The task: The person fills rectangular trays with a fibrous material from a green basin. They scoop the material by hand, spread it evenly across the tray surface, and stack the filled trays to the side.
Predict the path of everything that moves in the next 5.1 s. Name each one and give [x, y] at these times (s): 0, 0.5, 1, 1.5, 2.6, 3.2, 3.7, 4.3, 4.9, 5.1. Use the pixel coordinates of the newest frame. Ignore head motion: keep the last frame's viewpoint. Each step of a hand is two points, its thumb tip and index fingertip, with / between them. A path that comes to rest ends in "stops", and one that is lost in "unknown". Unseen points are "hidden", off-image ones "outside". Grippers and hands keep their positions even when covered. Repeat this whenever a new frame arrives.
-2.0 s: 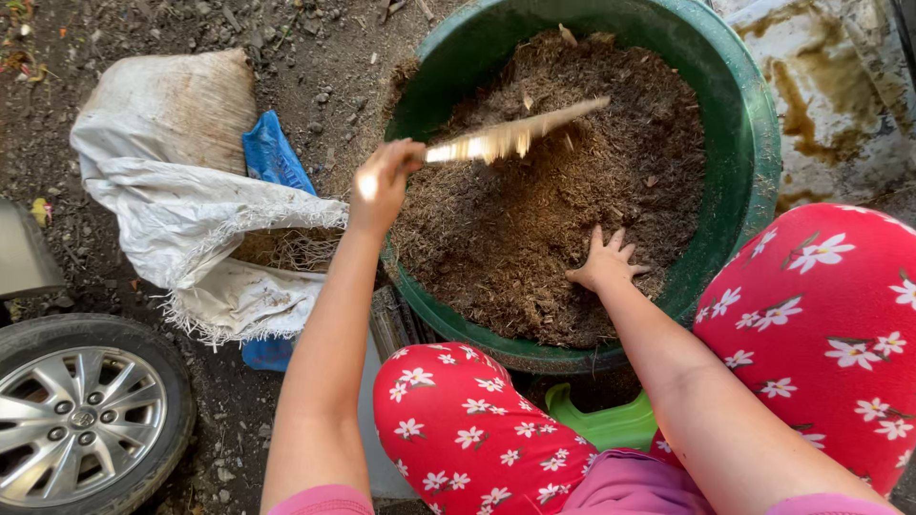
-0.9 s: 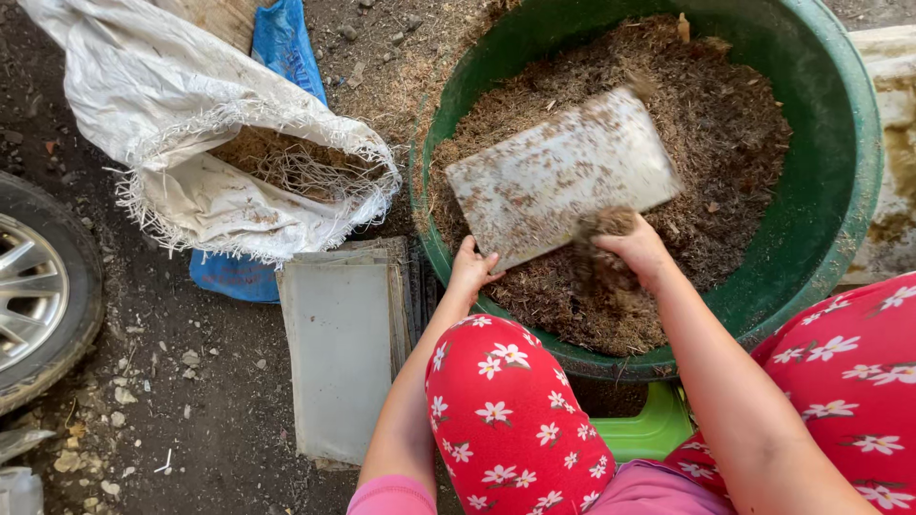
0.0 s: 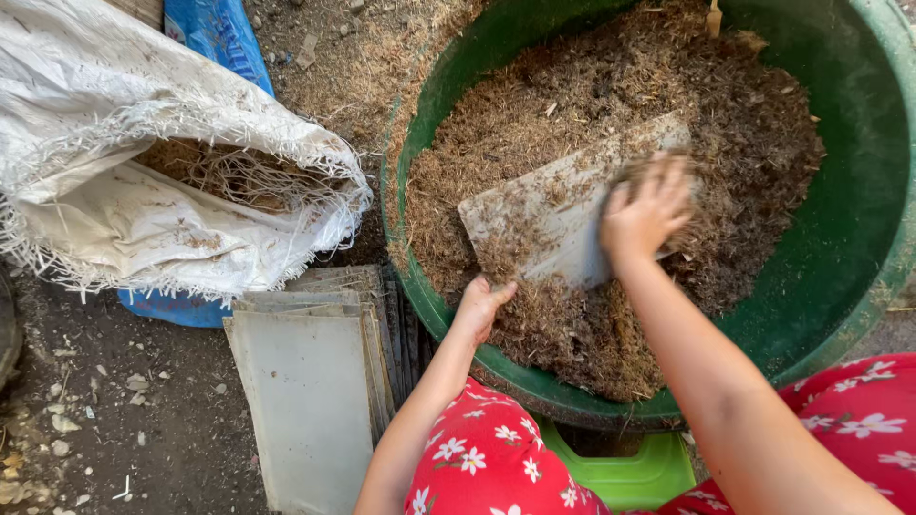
pale translucent rectangular tray: [580, 203] [543, 186] [545, 189] [546, 181] [567, 161] [581, 154] [580, 162] [555, 170] [574, 158] [568, 158]
left hand: [514, 281]/[502, 270] [478, 272]/[460, 290] [481, 274]/[460, 291] [488, 267]/[472, 270] [517, 267]/[502, 256] [516, 264]/[504, 257] [516, 269]/[500, 258] [489, 294]/[480, 276] [490, 278]/[491, 261] [488, 265]/[486, 253]
right hand: [625, 184]/[667, 150] [510, 169]/[505, 127] [523, 165]/[543, 117] [654, 161]/[680, 112] [569, 251]/[586, 203] [469, 229]/[444, 216] [487, 159]/[489, 127] [619, 94]/[635, 52] [454, 252]/[441, 223] [522, 263]/[506, 234]

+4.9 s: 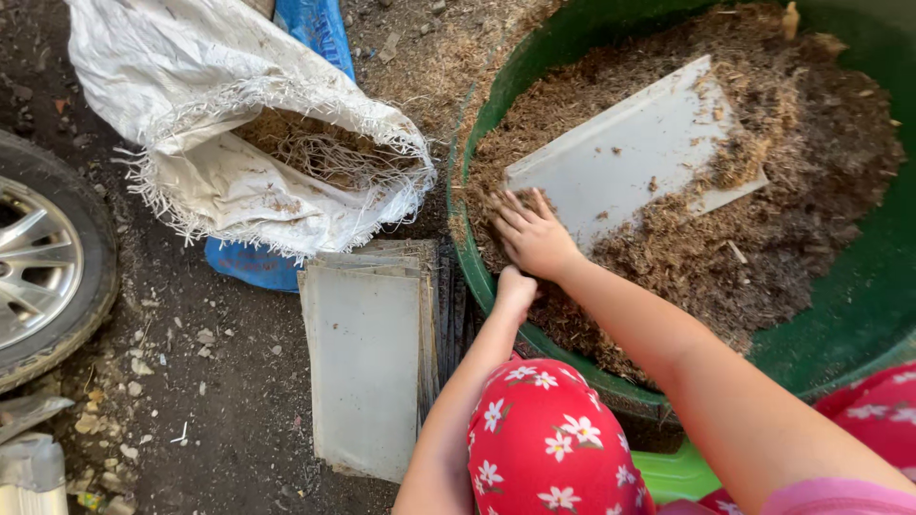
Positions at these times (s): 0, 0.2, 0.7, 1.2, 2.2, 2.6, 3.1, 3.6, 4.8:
pale translucent rectangular tray: [634, 160] [628, 160] [617, 171] [612, 189] [647, 169] [651, 168] [627, 174] [629, 176] [666, 129]
left hand: [538, 272]/[540, 256] [538, 258]/[536, 249] [490, 242]/[495, 253] [518, 264]/[485, 260] [549, 257]/[523, 244] [549, 254]/[526, 245] [537, 260]/[518, 253] [527, 266]/[521, 265] [549, 86]/[540, 67]
right hand: [506, 241]/[497, 213] [573, 258]/[560, 229] [605, 207]/[618, 168] [667, 110]/[667, 75] [529, 231]/[509, 203] [537, 156]/[544, 117] [725, 160]/[757, 134] [580, 145]/[578, 104] [788, 131]/[791, 85]

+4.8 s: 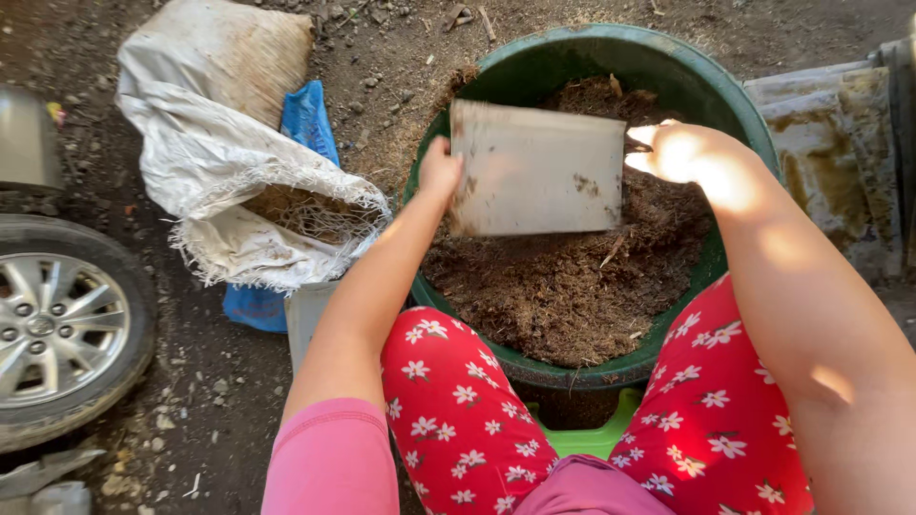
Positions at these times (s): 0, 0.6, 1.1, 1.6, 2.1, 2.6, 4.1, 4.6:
pale translucent rectangular tray: [538, 169] [494, 135] [330, 173] [307, 365] [329, 365] stops
brown-stained rectangular tray: [813, 179] [813, 179] [813, 179] [813, 179] [813, 179] [813, 179] [849, 205] [869, 202]
left hand: [461, 152]/[455, 141] [442, 108]/[445, 89] [223, 176]/[210, 165] [281, 432]/[293, 427] [271, 372]/[238, 382] [464, 171]/[432, 119] [489, 224]/[474, 176] [498, 216]/[480, 167]
right hand: [628, 161]/[630, 131] [609, 164]/[612, 136] [621, 175]/[624, 145] unknown

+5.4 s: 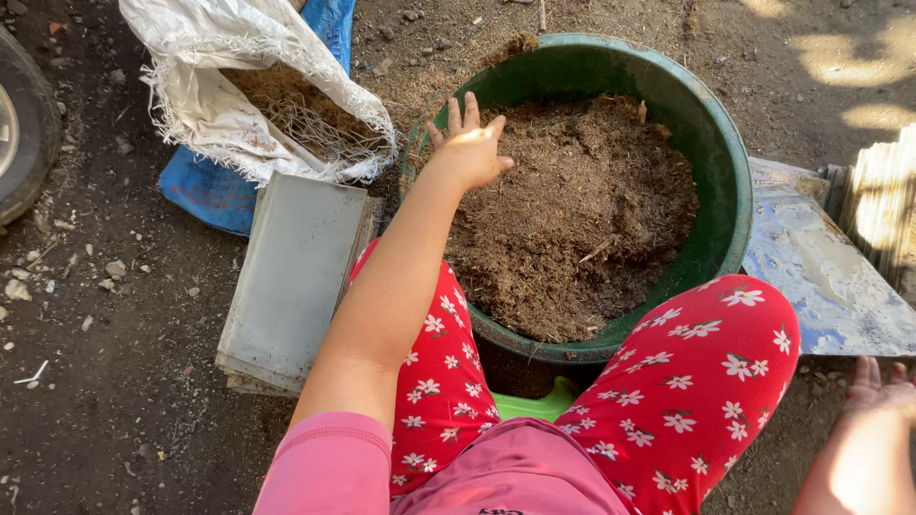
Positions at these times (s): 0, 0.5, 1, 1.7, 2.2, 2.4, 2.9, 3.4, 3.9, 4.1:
brown-stained rectangular tray: [819, 275] [753, 259] [711, 290] [704, 213] [695, 124] [575, 179] [541, 211] stops
left hand: [511, 162]/[503, 115] [479, 179]/[473, 127] [457, 180]/[452, 132] [487, 169]/[480, 118] [467, 145]/[446, 97] [459, 153]/[439, 108] [437, 221]/[430, 212] [445, 235]/[441, 230] [466, 233]/[452, 224] [463, 238]/[448, 227]
right hand: outside/[902, 357] [799, 342]/[792, 348] [738, 359]/[722, 365] unknown

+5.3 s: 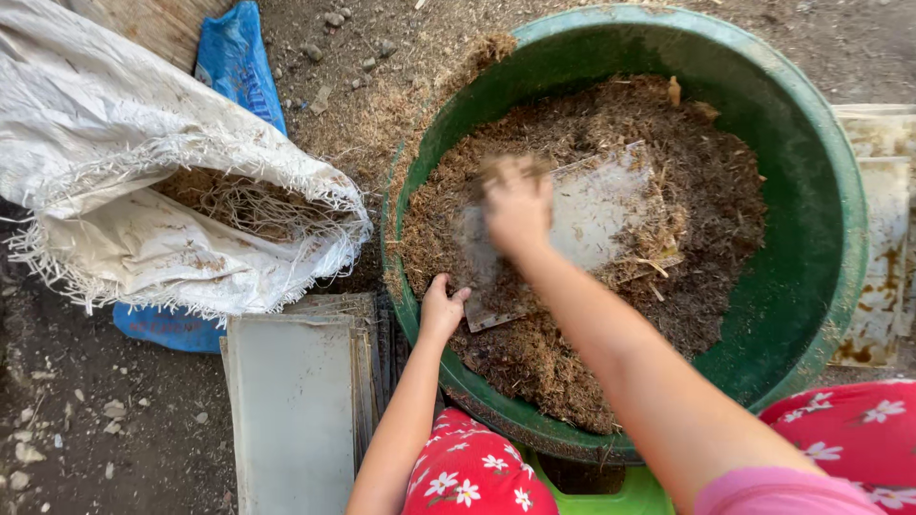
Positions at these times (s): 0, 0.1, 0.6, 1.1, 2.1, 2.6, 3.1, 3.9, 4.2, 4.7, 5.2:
left hand: [468, 290]/[446, 276] [468, 291]/[446, 277] [465, 286]/[441, 271] [462, 294]/[436, 279] [478, 269]/[453, 253] [470, 275]/[448, 262] [467, 273]/[444, 259] [465, 296]/[440, 284] [461, 297]/[439, 285] [472, 296]/[445, 285] [471, 293]/[447, 284]
right hand: [500, 197]/[491, 171] [566, 165]/[563, 131] [477, 262]/[468, 227] [653, 196]/[670, 167] [607, 337]/[639, 322] [531, 396]/[556, 331] [555, 344]/[564, 304] [642, 249]/[660, 229] [488, 276]/[488, 239] [607, 172]/[640, 137] [611, 186]/[605, 161]

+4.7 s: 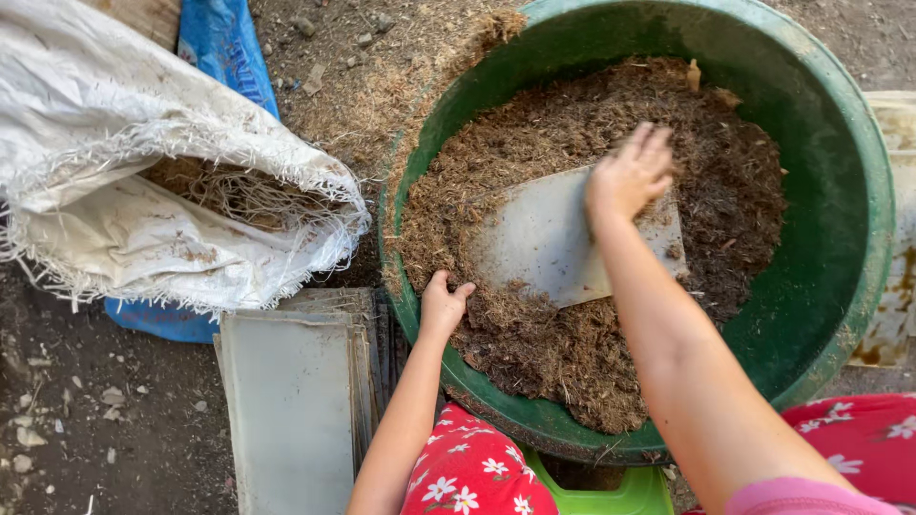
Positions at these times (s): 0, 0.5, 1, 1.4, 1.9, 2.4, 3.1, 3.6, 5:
brown-stained rectangular tray: [572, 239] [572, 238] [578, 227] [572, 234] [572, 234] [584, 232] [594, 222] stops
left hand: [472, 285]/[445, 273] [471, 281]/[448, 271] [469, 282]/[443, 272] [473, 275]/[443, 261] [474, 281]/[447, 269] [483, 273]/[458, 261] [496, 308]/[493, 303] [490, 306]/[485, 283] [493, 311]/[487, 290]
right hand: [617, 158]/[653, 121] [620, 173]/[614, 146] [490, 243]/[479, 210] [625, 189]/[668, 171] [639, 167]/[644, 137] [647, 239]/[661, 212] [493, 236]/[478, 202] [475, 209]/[459, 185] [536, 155]/[534, 129]

